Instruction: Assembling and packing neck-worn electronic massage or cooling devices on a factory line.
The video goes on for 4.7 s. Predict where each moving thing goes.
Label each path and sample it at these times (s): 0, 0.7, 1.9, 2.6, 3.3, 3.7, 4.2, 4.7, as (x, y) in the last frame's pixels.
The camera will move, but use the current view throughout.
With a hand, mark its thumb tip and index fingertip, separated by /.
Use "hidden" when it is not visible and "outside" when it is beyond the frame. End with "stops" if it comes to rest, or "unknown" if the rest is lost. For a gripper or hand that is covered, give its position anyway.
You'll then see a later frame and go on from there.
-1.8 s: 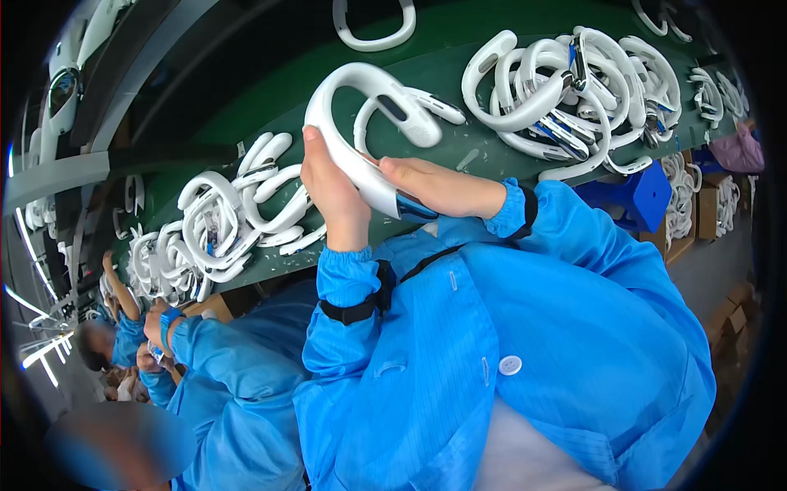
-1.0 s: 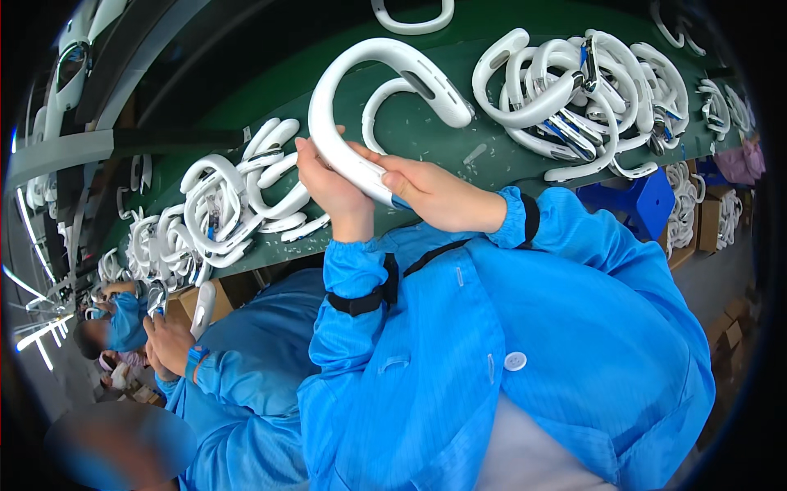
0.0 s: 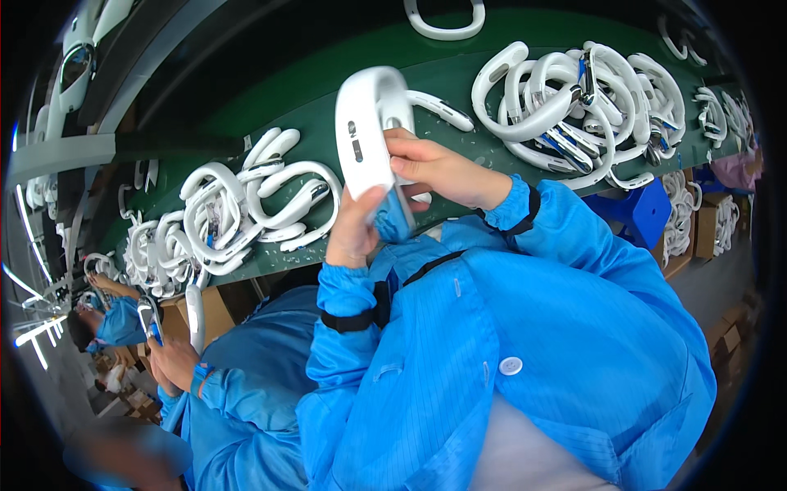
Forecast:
white neck fan: (366, 98) (342, 84) (346, 79) (376, 70) (383, 61) (381, 71) (388, 83) (343, 87)
left hand: (385, 183)/(387, 150) (377, 143)/(421, 141) (380, 142)/(423, 145) (317, 180)/(379, 168) (316, 192)/(393, 177) (306, 187)/(396, 175) (297, 139)/(359, 145) (307, 173)/(340, 149)
right hand: (392, 153)/(366, 145) (409, 82)/(390, 128) (419, 96)/(387, 114) (397, 140)/(366, 142) (365, 183)/(347, 170) (360, 176)/(337, 170) (357, 223)/(328, 174) (368, 212)/(344, 166)

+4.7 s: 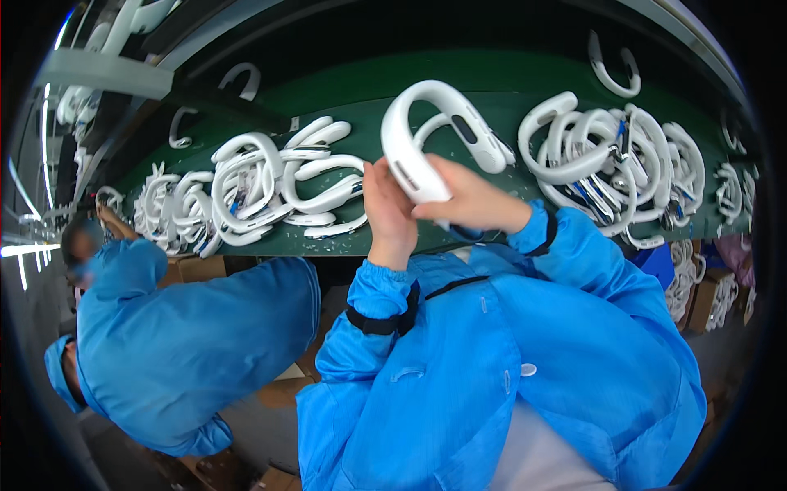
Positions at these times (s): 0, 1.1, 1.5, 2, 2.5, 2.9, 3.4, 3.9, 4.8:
white neck fan: (421, 96) (434, 49) (434, 49) hidden hidden hidden hidden hidden hidden
left hand: (364, 165)/(398, 152) (366, 319)/(370, 317) (330, 353)/(335, 348) (346, 416)/(350, 410) (308, 445)/(310, 440) (241, 392)/(242, 389) (246, 364)/(246, 364) (223, 286)/(230, 290) (222, 278)/(228, 279)
right hand: (418, 214)/(404, 168) (395, 168)/(391, 163) (377, 354)/(373, 348) (326, 416)/(329, 413) (229, 366)/(228, 365) (240, 297)/(244, 290) (236, 255)/(238, 248) (230, 258)/(233, 255) (215, 276)/(213, 266)

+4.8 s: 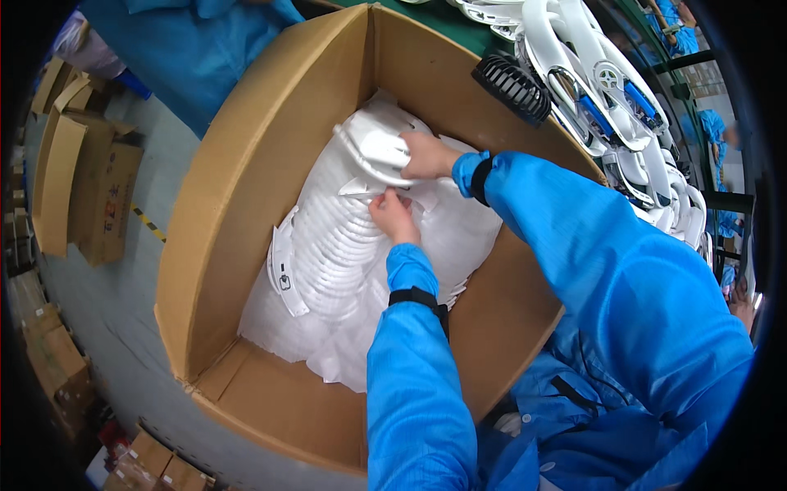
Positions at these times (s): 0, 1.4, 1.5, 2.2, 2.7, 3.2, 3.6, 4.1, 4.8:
bunch of white plastic covers: (375, 153) (311, 271) (314, 274) (306, 283) (309, 254) (305, 273) (373, 350) (444, 406) (471, 383)
left hand: (387, 184)/(388, 194) (321, 298)/(337, 281) (325, 300)/(342, 282) (310, 312)/(311, 295) (293, 271)/(302, 266) (293, 291)/(293, 276) (350, 359)/(345, 331) (414, 400)/(391, 384) (452, 416)/(417, 401)
right hand: (404, 175)/(401, 151) (340, 296)/(332, 281) (342, 298)/(333, 284) (327, 307)/(310, 282) (305, 264)/(291, 268) (303, 284)/(287, 276) (373, 361)/(354, 345) (447, 394)/(414, 371) (457, 368)/(415, 360)

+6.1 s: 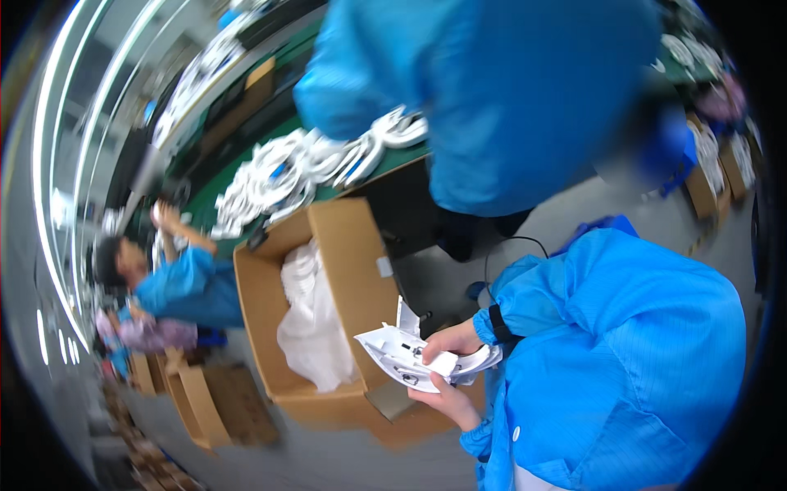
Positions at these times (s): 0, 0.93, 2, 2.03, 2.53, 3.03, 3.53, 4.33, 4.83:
white neck fan: hidden (484, 55) (484, 55) (484, 55) (474, 76) (459, 58) (476, 40) (479, 39) (536, 10)
bunch of white plastic covers: (418, 354) (597, 143) (523, 57) (523, 54) (528, 62) stops
single white plastic cover: hidden hidden (516, 45) (515, 43) (526, 27) (527, 22) (501, 17) (514, 32) (534, 26)
left hand: (431, 373)/(410, 374) (591, 148)/(580, 142) (513, 67)/(505, 70) (511, 62)/(505, 66) (475, 77)/(461, 73) (459, 64)/(450, 59) (471, 30)/(476, 33) (485, 34)/(487, 38) (538, 26)/(537, 20)
right hand: (424, 362)/(414, 369) (595, 150)/(583, 150) (526, 54)/(522, 57) (527, 50)/(522, 54) (535, 30)/(533, 36) (536, 29)/(531, 32) (512, 23)/(507, 25) (522, 39)/(523, 42) (542, 36)/(542, 39)

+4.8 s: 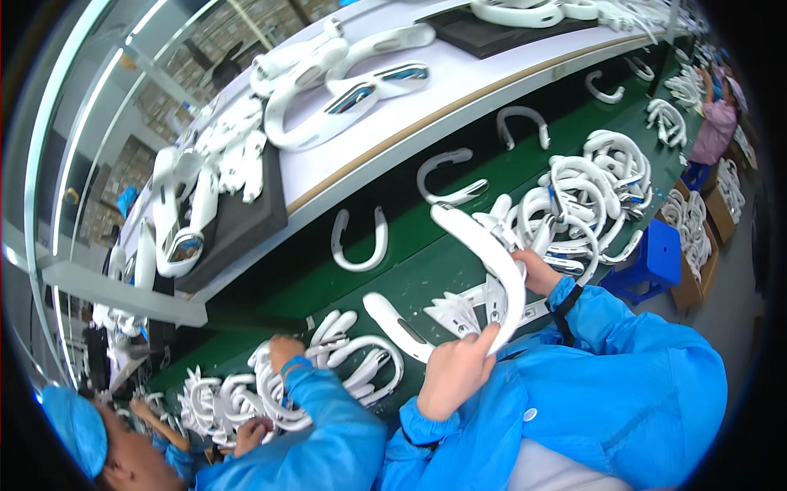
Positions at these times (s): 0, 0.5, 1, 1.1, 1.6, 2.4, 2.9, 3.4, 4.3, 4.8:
white neck fan: (498, 301) (433, 93) (307, 83) (307, 83) (307, 83) (307, 83) hidden hidden hidden hidden
white neck fan with exposed circuit board: (487, 250) (487, 250) (487, 250) (487, 250) (499, 270) (456, 294) (436, 303) (399, 329) (382, 326) (385, 335)
single white plastic cover: (498, 231) (527, 243) (542, 241) (552, 240) (580, 196) (527, 208) (464, 282) (445, 246) (451, 272) (451, 272)
left hand: (491, 353)/(494, 331) (409, 139)/(416, 109) (294, 123)/(267, 98) (316, 148)/(288, 142) (528, 280)/(518, 263) (439, 311)/(444, 306) (434, 328)/(436, 310) (377, 317)/(402, 310) (385, 348)/(404, 306) (413, 355)/(412, 313)
right hand: (509, 255)/(507, 259) (534, 264)/(532, 267) (548, 252)/(541, 253) (554, 248)/(542, 248) (575, 218)/(563, 211) (538, 224)/(524, 236) (474, 323)/(461, 297) (461, 257)/(462, 243) (434, 329)/(427, 328) (438, 330)/(432, 332)

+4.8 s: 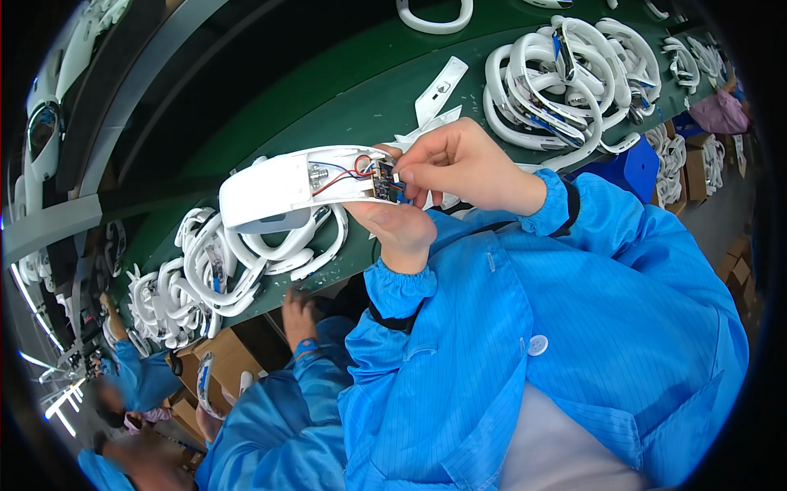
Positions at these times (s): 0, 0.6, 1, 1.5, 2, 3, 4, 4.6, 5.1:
white neck fan with exposed circuit board: (322, 182) (317, 179) (318, 169) (321, 166) (311, 178) (305, 185) (303, 208) (333, 189) (346, 194)
single white plastic cover: (440, 90) (440, 90) (440, 90) (440, 90) (440, 90) (440, 90) (440, 90) (420, 91) (416, 93)
left hand: (372, 220)/(365, 147) (361, 211)/(346, 146) (367, 198)/(332, 138) (319, 195)/(348, 138) (349, 198)/(326, 148) (315, 211)/(324, 154) (277, 233)/(307, 175) (284, 198)/(329, 159) (287, 201)/(338, 163)
right hand: (407, 177)/(397, 179) (406, 171)/(394, 169) (404, 166)/(391, 160) (412, 161)/(406, 151) (398, 167)/(388, 161) (368, 174)/(358, 173) (362, 109)/(364, 112) (419, 90)/(411, 89) (385, 184)/(369, 170)

